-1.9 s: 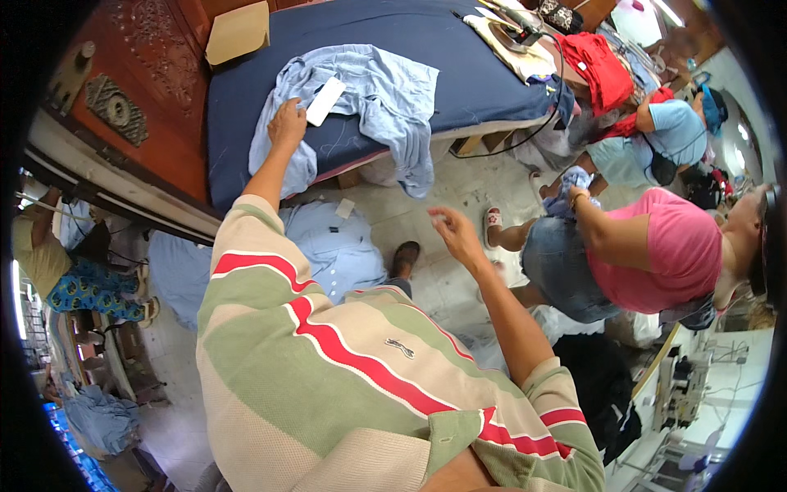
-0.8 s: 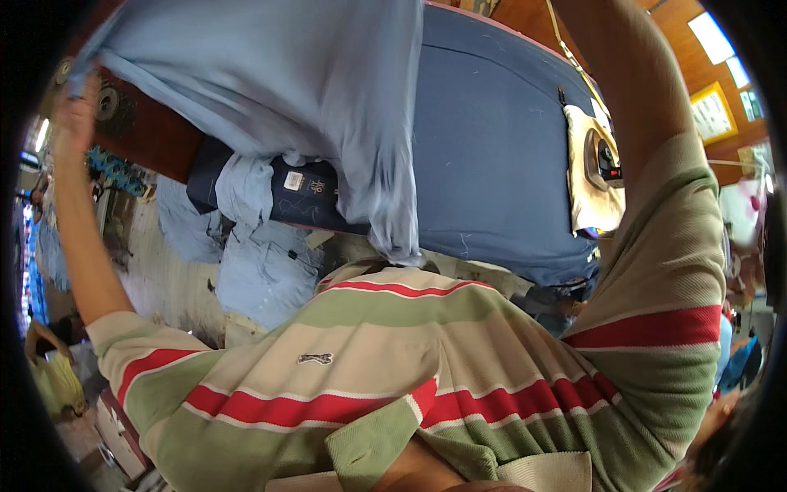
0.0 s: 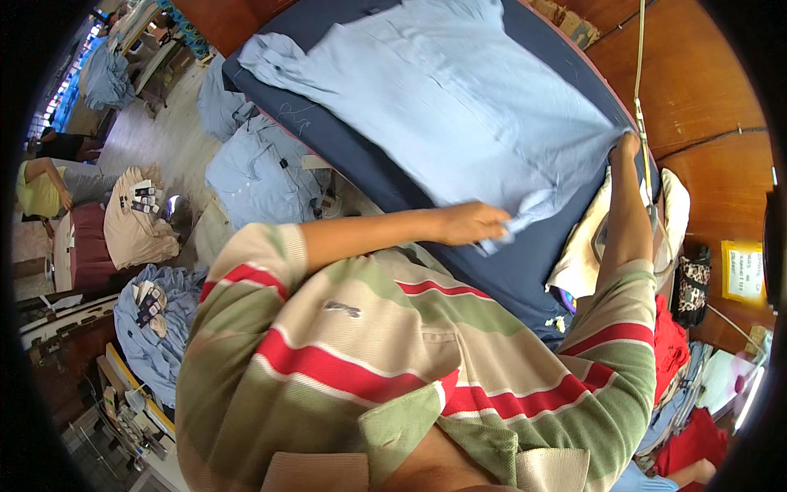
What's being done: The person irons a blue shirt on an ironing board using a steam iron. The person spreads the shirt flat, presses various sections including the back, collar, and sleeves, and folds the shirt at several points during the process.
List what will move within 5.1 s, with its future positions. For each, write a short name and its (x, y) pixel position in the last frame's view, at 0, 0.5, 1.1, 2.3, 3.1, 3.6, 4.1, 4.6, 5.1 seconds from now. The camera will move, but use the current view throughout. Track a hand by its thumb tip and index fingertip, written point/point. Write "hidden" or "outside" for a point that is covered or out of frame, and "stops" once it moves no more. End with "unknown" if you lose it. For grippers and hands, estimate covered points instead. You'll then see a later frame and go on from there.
light blue buttoned shirt: (449, 113) (457, 108) (433, 112) (457, 130) (443, 137) (452, 129) (446, 114) (417, 99) (441, 110)
steam iron: (605, 236) (605, 236) (605, 236) (605, 236) (605, 236) (605, 236) (623, 218) (431, 119) (357, 82)
left hand: (497, 236)/(506, 236) (311, 88)/(314, 70) (313, 58)/(315, 45) (393, 60)/(400, 44) (470, 296)/(474, 291) (441, 129)/(457, 115) (345, 52)/(335, 52) (319, 85)/(311, 88) (312, 85)/(310, 86)
right hand: (628, 125)/(626, 122) (513, 253)/(529, 236) (550, 230)/(551, 234) (541, 228)/(548, 227) (563, 220)/(567, 223) (649, 245)/(670, 247) (647, 236)/(655, 237) (471, 141)/(488, 119) (324, 53)/(348, 43)

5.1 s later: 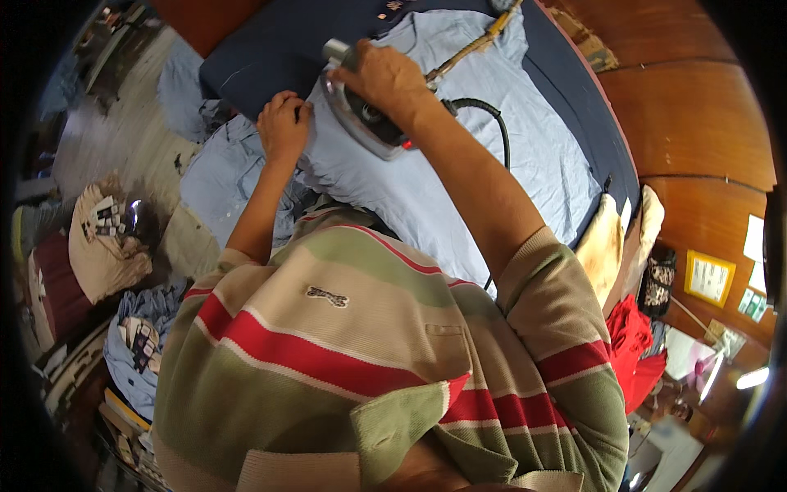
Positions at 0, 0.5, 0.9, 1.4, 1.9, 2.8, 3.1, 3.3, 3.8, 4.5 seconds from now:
light blue buttoned shirt: (473, 160) (461, 128) (430, 170) (434, 205) (455, 172) (460, 153) (460, 153) (458, 159) stops
steam iron: (366, 108) (430, 174) (379, 116) (375, 149) (533, 272) (510, 161) (515, 152) (524, 162) (519, 177) (507, 152)
left hand: (305, 105)/(300, 105) (337, 68)/(323, 69) (310, 108)/(299, 112) (302, 112)/(296, 106) (348, 108)/(347, 77) (410, 90)/(423, 66) (412, 94)/(434, 70) (434, 129)/(456, 120) (440, 132)/(448, 130) (439, 137)/(436, 133)
right hand: (337, 78)/(365, 64) (418, 143)/(447, 142) (354, 73)/(379, 67) (357, 124)/(376, 104) (538, 258)/(552, 252) (506, 146)/(514, 136) (510, 138)/(519, 128) (522, 148)/(528, 137) (517, 169)/(523, 153) (504, 128)/(513, 120)

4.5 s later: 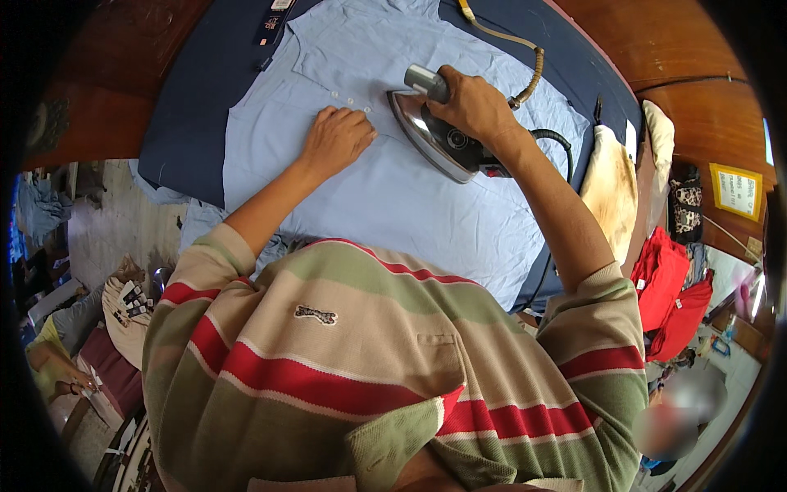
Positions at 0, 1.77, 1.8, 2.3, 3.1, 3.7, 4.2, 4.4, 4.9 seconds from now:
light blue buttoned shirt: (393, 157) (394, 125) (392, 125) (377, 130) (380, 135) (386, 140) (379, 141) stops
steam iron: (440, 129) (441, 59) (442, 53) (352, 14) (326, 42) (400, 67) (362, 57) (422, 85) (503, 126)
left hand: (372, 134)/(367, 131) (333, 34)/(331, 17) (329, 24)/(324, 12) (255, 32)/(251, 21) (241, 112)/(236, 111) (240, 109)/(236, 106) (272, 85)/(267, 75) (317, 73)/(316, 50) (315, 73)/(314, 48)
right hand: (431, 101)/(443, 85) (439, 31)/(452, 19) (430, 25)/(445, 14) outside (294, 20)/(306, 2) (371, 47)/(382, 30) (330, 45)/(342, 28) (398, 78)/(402, 56) (500, 102)/(509, 88)

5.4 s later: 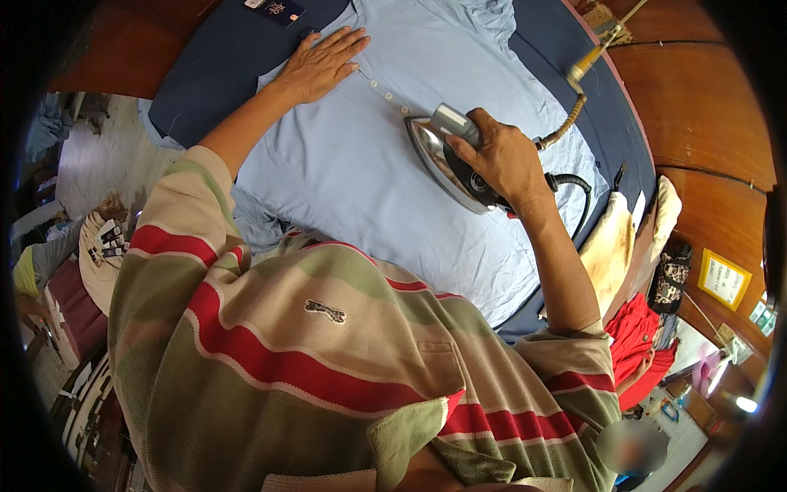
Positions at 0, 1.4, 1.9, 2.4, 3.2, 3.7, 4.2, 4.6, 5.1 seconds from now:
light blue buttoned shirt: (403, 154) (403, 154) (403, 154) (403, 154) (431, 148) (429, 133) (435, 141) (430, 133) (420, 142)
steam iron: (455, 162) (460, 121) (440, 167) (389, 151) (523, 151) (532, 118) (541, 117) (512, 81) (456, 68)
left hand: (351, 64)/(365, 39) (346, 60)/(365, 33) (356, 64)/(375, 38) (340, 59)/(362, 40) (419, 8)/outside (471, 16)/(487, 9) (494, 38)/(494, 32) (456, 3)/outside outside
right hand: (457, 129)/(477, 122) (455, 101)/(469, 85) (442, 144)/(466, 134) (388, 128)/(417, 117) (534, 128)/(545, 117) (540, 99)/(548, 90) (552, 95)/(561, 85) (505, 54)/(516, 45) (450, 36)/(468, 32)

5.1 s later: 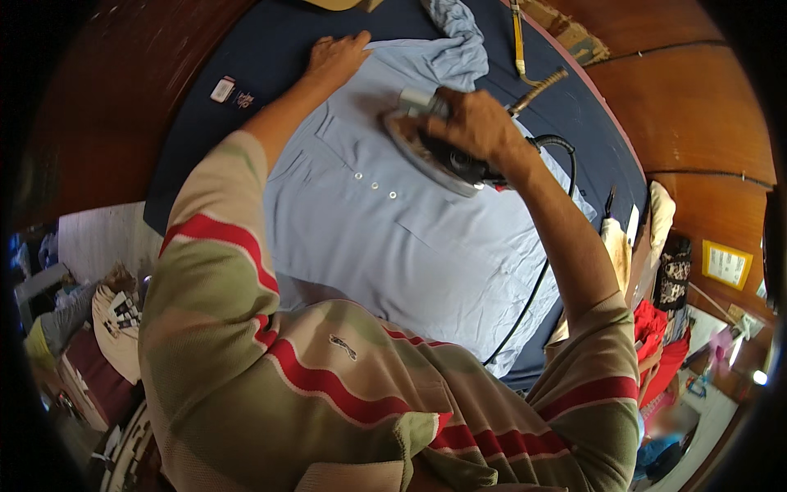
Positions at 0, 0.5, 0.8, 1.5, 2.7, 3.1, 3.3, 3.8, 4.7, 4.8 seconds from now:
light blue buttoned shirt: (412, 219) (395, 223) (394, 220) (407, 209) (391, 222) (388, 218) (386, 216) (390, 220) (414, 213) (411, 214)
steam iron: (437, 148) (369, 109) (362, 113) (398, 90) (358, 110) (363, 99) (346, 121) (364, 131) (366, 130) (361, 134)
left hand: (371, 51)/(358, 43) (257, 124)/(247, 111) (268, 176)/(258, 169) (305, 81)/(304, 81) (262, 177)/(254, 175) (259, 180)/(254, 182) (259, 180)/(255, 183) (256, 177)/(248, 174) (432, 234)/(436, 228) (432, 233)/(436, 227)
right hand: (426, 116)/(444, 101) (341, 78)/(359, 53) (330, 90)/(348, 63) (368, 43)/(392, 36) (325, 88)/(343, 63) (335, 77)/(345, 53) (332, 113)/(321, 87) (363, 128)/(362, 103) (361, 123)/(358, 93) (357, 131)/(351, 101)

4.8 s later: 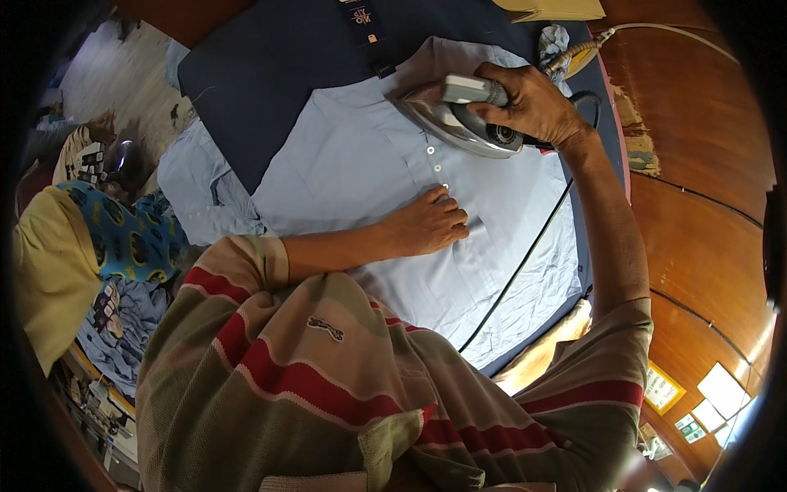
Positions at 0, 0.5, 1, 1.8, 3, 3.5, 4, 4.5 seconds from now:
light blue buttoned shirt: (443, 209) (443, 208) (441, 210) (432, 213) (432, 213) (432, 213) (432, 213) (421, 219)
steam iron: (465, 117) (431, 122) (409, 123) (513, 250) (459, 97) (459, 111) (470, 149) (443, 149)
left hand: (452, 236)/(458, 232) (453, 242)/(458, 242) (455, 245)/(459, 245) (342, 134)/(355, 106) (350, 89)/(346, 68) (349, 91)/(346, 70) (392, 60)/(398, 42) (438, 47)/(439, 36)
right hand: (468, 113)/(472, 84) (422, 121)/(417, 83) (401, 123)/(393, 82) (526, 227)/(551, 212) (452, 45)/(474, 44) (458, 73)/(475, 70) (476, 112)/(493, 105) (445, 99)/(474, 106)

